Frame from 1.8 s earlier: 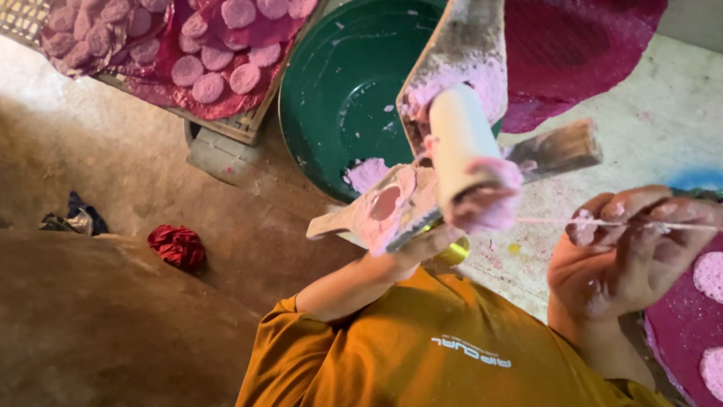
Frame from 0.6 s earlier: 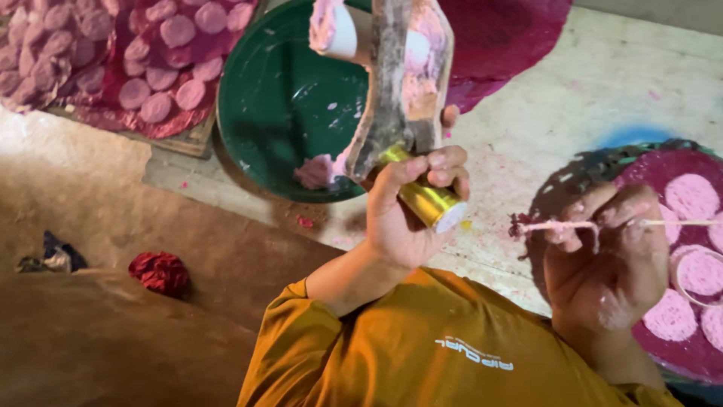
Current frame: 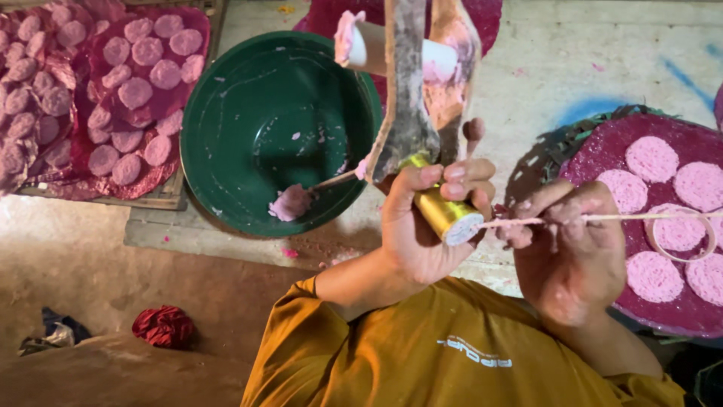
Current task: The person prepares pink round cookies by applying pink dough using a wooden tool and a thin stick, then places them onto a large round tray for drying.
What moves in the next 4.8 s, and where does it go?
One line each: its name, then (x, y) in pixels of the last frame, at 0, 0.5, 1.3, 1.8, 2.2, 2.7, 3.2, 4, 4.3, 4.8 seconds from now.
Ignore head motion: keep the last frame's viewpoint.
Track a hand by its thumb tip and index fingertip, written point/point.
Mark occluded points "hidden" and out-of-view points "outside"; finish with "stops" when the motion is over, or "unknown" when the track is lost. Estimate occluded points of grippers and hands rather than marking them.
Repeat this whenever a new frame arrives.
wooden dough press with brass cylinder: (420, 102) (417, 97) (408, 106) (401, 110) (397, 111) (390, 110) (369, 110) (378, 111) stops
thin wooden stick: (604, 217) (595, 275) (575, 253) (554, 270) (575, 319) (517, 323) (530, 324) (527, 325) stops
left hand: (435, 169)/(441, 185) (431, 163)/(441, 169) (422, 179)/(455, 145) (419, 181)/(447, 150) (418, 184)/(441, 157) (413, 183)/(432, 170) (397, 184)/(417, 166) (405, 191)/(429, 159) (407, 193)/(432, 153) (410, 195)/(434, 157)
right hand: (580, 229)/(573, 235) (603, 266)/(622, 254) (578, 256)/(588, 247) (534, 260)/(533, 239) (527, 326)/(575, 311) (492, 318)/(520, 316) (501, 305)/(542, 309) (514, 326)/(536, 315) (498, 308)/(532, 312) (499, 296)/(546, 317)

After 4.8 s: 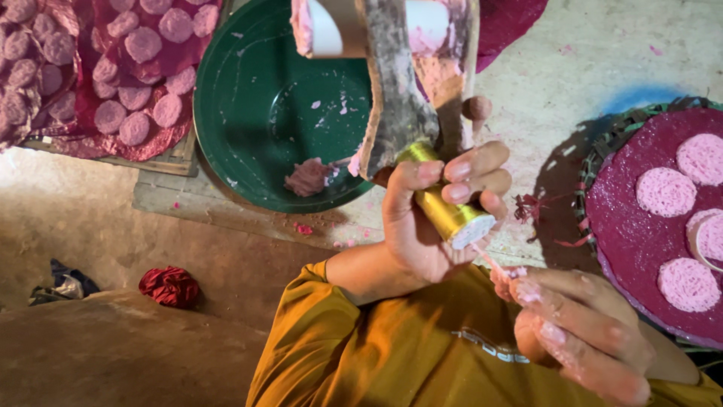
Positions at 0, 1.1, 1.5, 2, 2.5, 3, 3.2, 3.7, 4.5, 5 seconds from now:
wooden dough press with brass cylinder: (409, 84) (363, 185) (353, 198) (358, 208) (360, 208) (362, 208) (363, 207) (365, 207) (329, 168) (344, 170)
thin wooden stick: (550, 322) (485, 283) (440, 301) (417, 301) (418, 305) (407, 303) (407, 303) (411, 304) (488, 264) (532, 217)
left hand: (434, 180)/(464, 137) (355, 190)/(316, 159) (332, 204)/(302, 179) (335, 209)/(307, 184) (336, 208)/(311, 180) (339, 209)/(315, 180) (338, 206)/(315, 177) (341, 209)/(317, 178) (345, 194)/(327, 167) (372, 218)/(366, 189)
right hand: (523, 291)/(578, 319) (521, 328)/(519, 300) (421, 342)/(390, 315) (380, 303)/(367, 298) (377, 303)/(368, 302) (376, 302)/(365, 302) (373, 300)/(364, 302) (382, 309)/(368, 302) (487, 283)/(506, 285) (544, 233)/(563, 223)

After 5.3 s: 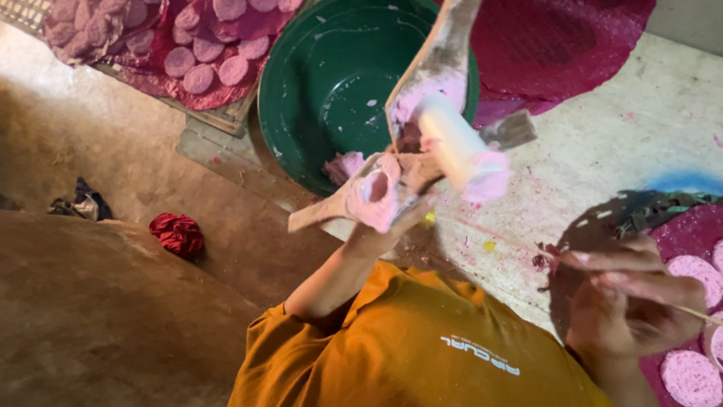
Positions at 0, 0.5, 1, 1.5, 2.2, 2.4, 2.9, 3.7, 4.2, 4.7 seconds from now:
wooden dough press with brass cylinder: (416, 156) (446, 186) (447, 186) (450, 181) (345, 148) (271, 155) (306, 133) (263, 106) (401, 132) (397, 138)
thin wooden stick: (582, 269) (481, 313) (460, 279) (453, 285) (585, 233) (536, 238) (442, 247) stops
flat wooden spatula: (385, 159) (385, 159) (385, 159) (385, 159) (385, 159) (385, 159) (373, 156) (401, 174) (430, 152) (464, 161)
left hand: (435, 205)/(430, 169) (429, 193)/(418, 155) (434, 207)/(420, 160) (435, 197)/(423, 152) (370, 181)/(366, 165) (312, 183)/(302, 168) (329, 136)/(311, 117) (407, 159)/(409, 125) (395, 168)/(387, 109) (397, 172)/(384, 120)
right hand: (608, 287)/(626, 278) (491, 329)/(486, 315) (450, 277)/(447, 264) (444, 271)/(443, 264) (568, 244)/(564, 230) (508, 225)/(487, 212) (410, 182)/(406, 173) (437, 223)/(426, 207) (485, 190)/(477, 173) (485, 191)/(479, 176)

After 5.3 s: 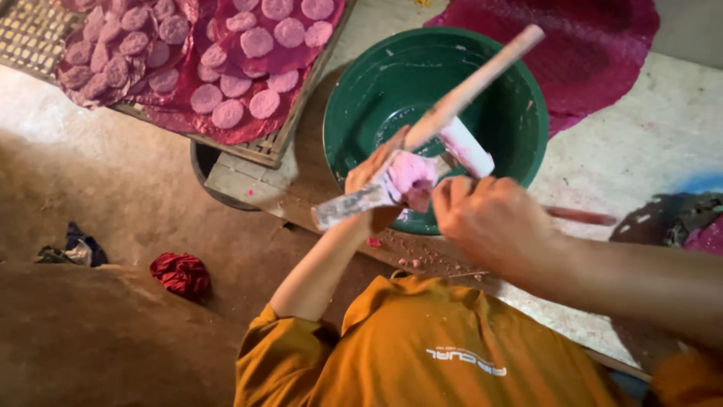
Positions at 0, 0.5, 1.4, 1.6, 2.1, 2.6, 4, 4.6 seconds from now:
wooden dough press with brass cylinder: (409, 153) (392, 145) (352, 115) (369, 113) (359, 106) (654, 320) outside outside
flat wooden spatula: (508, 207) (511, 176) (450, 166) (432, 175) (395, 117) stops
thin ring mold: hidden hidden hidden hidden hidden hidden (704, 311) (641, 284)
left hand: (425, 195)/(402, 130) (402, 171)/(378, 114) (372, 135)/(354, 114) (365, 126)/(359, 114) (373, 150)/(369, 130) (590, 334)/(604, 293) (693, 270)/(687, 271) (649, 262)/(629, 246)
right hand: (465, 200)/(474, 188) (544, 202)/(518, 176) (466, 202)/(452, 172) (448, 195)/(440, 164) (453, 187)/(442, 170) outside outside outside

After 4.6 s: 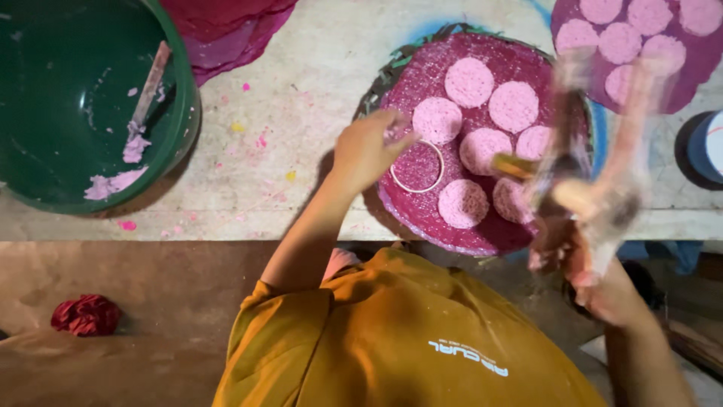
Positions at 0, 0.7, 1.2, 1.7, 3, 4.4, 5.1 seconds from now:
wooden dough press with brass cylinder: (582, 192) (445, 124) (450, 117) (435, 125) (572, 156) (483, 127) (593, 268)
thin ring mold: (417, 166) (417, 166) (417, 166) (417, 166) (424, 166) (390, 161) (390, 161)
left hand: (415, 140)/(405, 128) (317, 64)/(339, 69) (347, 56)/(363, 63) (336, 55)/(355, 68) (434, 195)/(408, 135) (157, 243)/(122, 263) (371, 76)/(381, 54)
right hand: (583, 269)/(542, 237) (506, 137)/(522, 186) (503, 134)/(520, 167) (489, 142)/(503, 190) (604, 228)/(549, 205) (510, 194)/(471, 152) (559, 320)/(553, 271)

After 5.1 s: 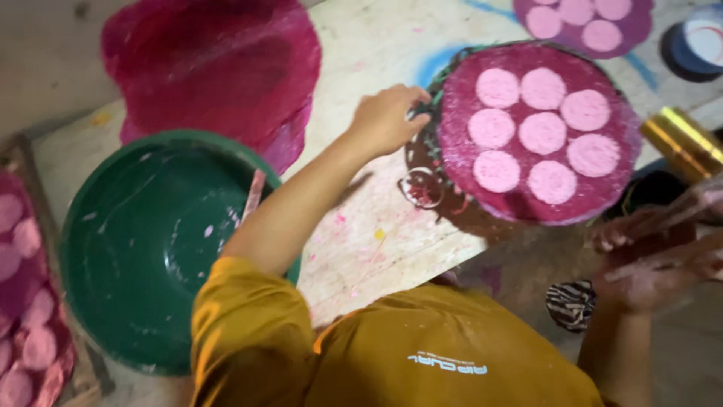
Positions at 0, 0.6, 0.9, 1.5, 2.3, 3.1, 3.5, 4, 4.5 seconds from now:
wooden dough press with brass cylinder: (691, 209) outside outside outside (712, 77) outside outside (689, 130) (704, 97)
thin ring mold: (423, 188) (423, 188) (423, 188) (423, 188) (423, 188) (423, 188) (423, 188) (423, 188) (403, 156)
magenta mesh sheet with pink cookies: (540, 133) (565, 143) (543, 142) (541, 148) (547, 155) outside outside stops
round woven basket tray: (533, 131) (577, 135) stops
left hand: (421, 119)/(421, 99) (490, 104)/(485, 96) (495, 97)/(489, 90) (498, 93)/(493, 77) (514, 86)/(507, 83) outside (438, 83)/(430, 72) (396, 193)/(386, 177) (401, 162)/(398, 155)
right hand: (685, 268)/(651, 227) outside (699, 145)/outside (673, 137)/(710, 120) (665, 135)/(708, 125) outside outside (719, 125)/(684, 122) outside/(674, 123)

